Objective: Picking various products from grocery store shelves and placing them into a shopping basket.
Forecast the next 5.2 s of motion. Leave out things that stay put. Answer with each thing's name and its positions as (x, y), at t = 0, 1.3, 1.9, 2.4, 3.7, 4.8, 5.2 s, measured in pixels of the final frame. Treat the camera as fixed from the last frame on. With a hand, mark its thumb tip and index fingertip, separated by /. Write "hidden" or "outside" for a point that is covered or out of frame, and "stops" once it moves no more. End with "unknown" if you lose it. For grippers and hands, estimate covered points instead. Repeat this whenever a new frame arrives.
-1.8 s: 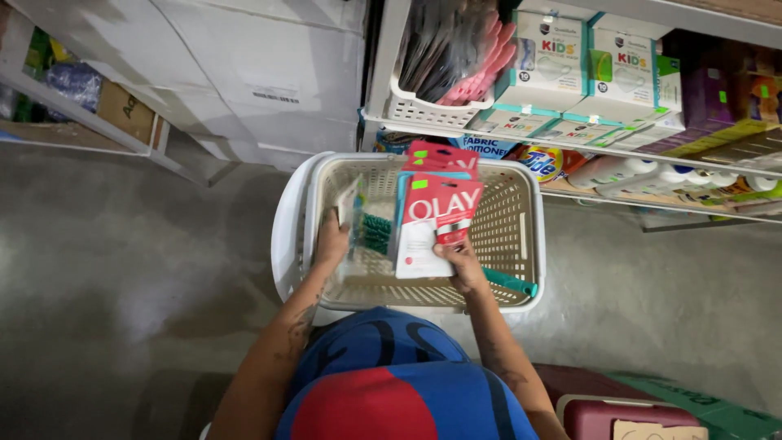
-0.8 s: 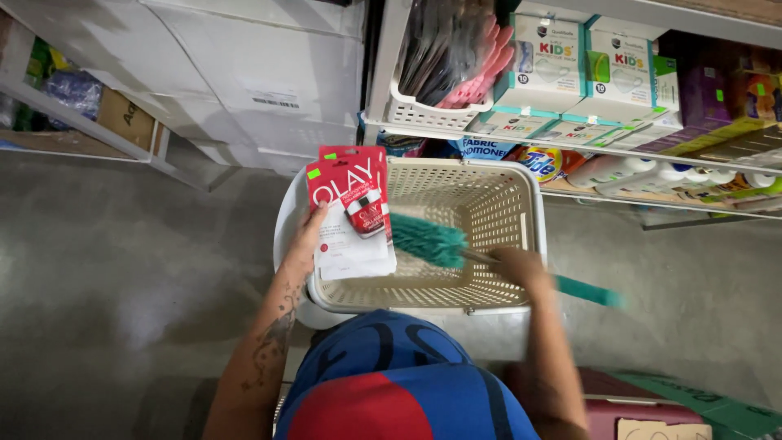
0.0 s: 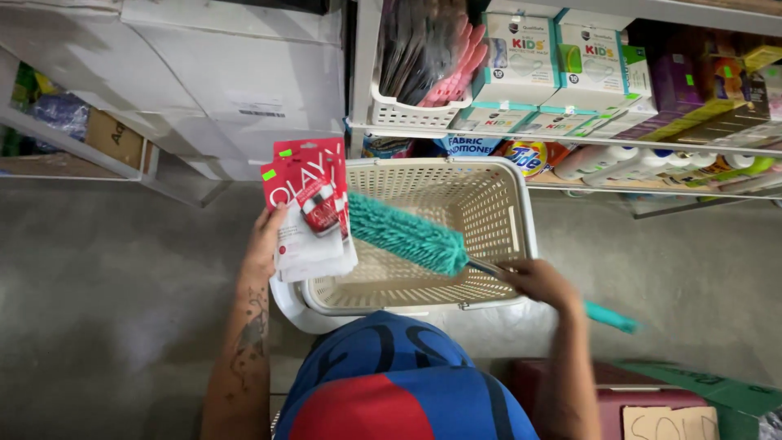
stack of red and teal Olay sachets: (310, 210) (304, 221) (258, 175) (369, 225) (404, 258) (371, 254) (370, 254)
teal microfiber duster: (422, 242) (391, 211) (427, 259) (434, 258) (424, 272) stops
left hand: (285, 207)/(295, 202) (273, 204)/(277, 195) (230, 188)/(247, 166) (341, 216)/(346, 212) (382, 293)/(383, 283) (358, 267)/(336, 249) (363, 280)/(342, 252)
right hand: (501, 276)/(499, 268) (463, 273)/(465, 275) (503, 296)/(502, 285) (454, 260)/(463, 259) (406, 297)/(404, 275) (381, 273)/(390, 259) (382, 278)/(394, 262)

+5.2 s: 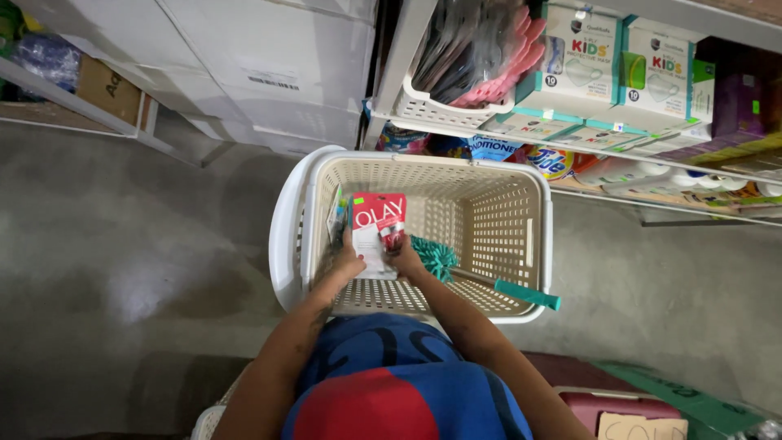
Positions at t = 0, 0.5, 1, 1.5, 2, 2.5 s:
stack of red and teal Olay sachets: (375, 235) (372, 232) (368, 286) stops
red and white Olay sachet: hidden (378, 241) (412, 181) (461, 79) (446, 97) (444, 114)
left hand: (363, 259)/(343, 228) (371, 258)/(368, 254) (388, 168)/(378, 170) outside (428, 12)/(410, 3) (439, 27)/(431, 5)
right hand: (383, 258)/(397, 242) (391, 261)/(392, 251) (427, 170)/(421, 179) (502, 40)/(518, 13) (484, 52)/(497, 21) outside

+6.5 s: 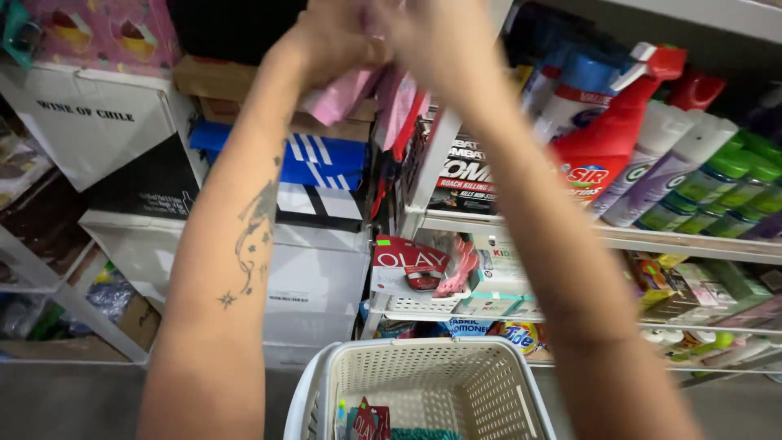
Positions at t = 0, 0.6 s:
bunch of pink plastic packets: (364, 88) outside
left hand: (390, 58)/(380, 17) (388, 23)/outside
right hand: (375, 33)/(382, 18) outside

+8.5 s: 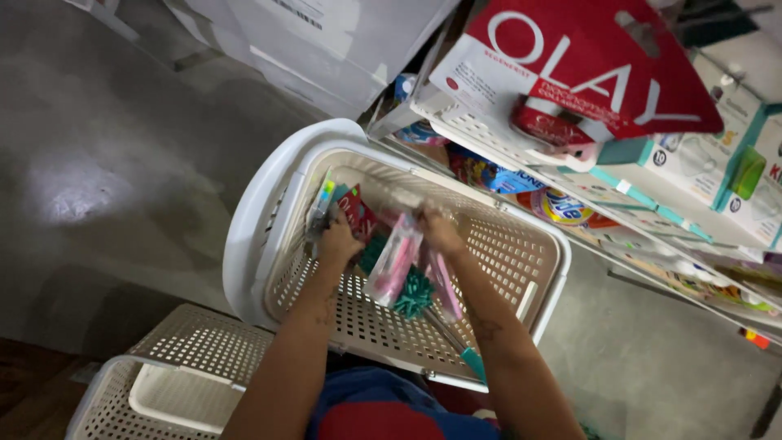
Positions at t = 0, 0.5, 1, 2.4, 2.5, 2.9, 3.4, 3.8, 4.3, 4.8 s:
stack of red and teal Olay sachets: (352, 216) (337, 210) (341, 227) (328, 260) (332, 250) (357, 254) (360, 251) (369, 256) (341, 241) (339, 370)
red and white Olay sachet: hidden hidden hidden hidden hidden hidden hidden (381, 239) (350, 209) (376, 186)
bunch of pink plastic packets: (406, 259) (405, 258) (375, 265) (376, 214) (375, 213) (400, 254) (391, 246) (384, 240) (376, 233) (403, 342)
left hand: (362, 242)/(338, 204) (329, 218)/(328, 220) (312, 242)/(309, 212) (276, 242)/(265, 212) (283, 234)/(270, 207) (317, 223)/(311, 197) (399, 256)/(368, 258) (364, 264)/(342, 194) (324, 228)/(319, 217) (340, 221)/(348, 189)
right hand: (420, 221)/(419, 214) (440, 252)/(441, 245) (385, 227)/(383, 223) (368, 202)/(394, 186) (371, 206)/(397, 193) (408, 238)/(405, 222) (378, 225)/(359, 218) (394, 228)/(366, 221) (388, 226)/(390, 212) (470, 255)/(483, 212)

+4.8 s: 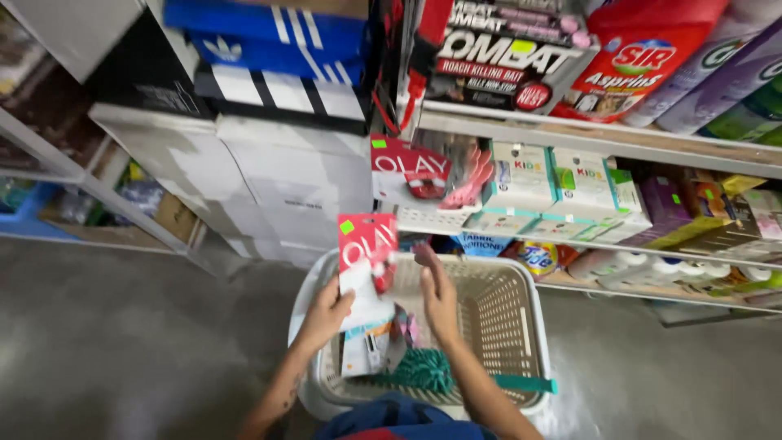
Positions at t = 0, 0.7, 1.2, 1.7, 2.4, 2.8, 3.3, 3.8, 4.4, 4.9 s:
red and white Olay sachet: (367, 266) (416, 200) (415, 178) (413, 186) (410, 185) (409, 195) (411, 185) (406, 195) (400, 186) (408, 197)
left hand: (352, 293)/(352, 276) (395, 182)/(394, 182) (396, 136)/(392, 138) (394, 146)/(388, 149) (389, 156)/(380, 156) (389, 170)/(380, 174) (389, 217)/(388, 207) (388, 216)/(390, 214) (376, 208)/(377, 203) (384, 230)/(384, 221)
right hand: (423, 269)/(422, 248) (445, 180)/(445, 166) (448, 134)/(441, 132) (440, 142)/(450, 146) (439, 160)/(471, 141) (437, 180)/(444, 178) (418, 218)/(419, 208) (423, 200)/(450, 168) (385, 256)/(388, 222) (418, 228)/(421, 222)

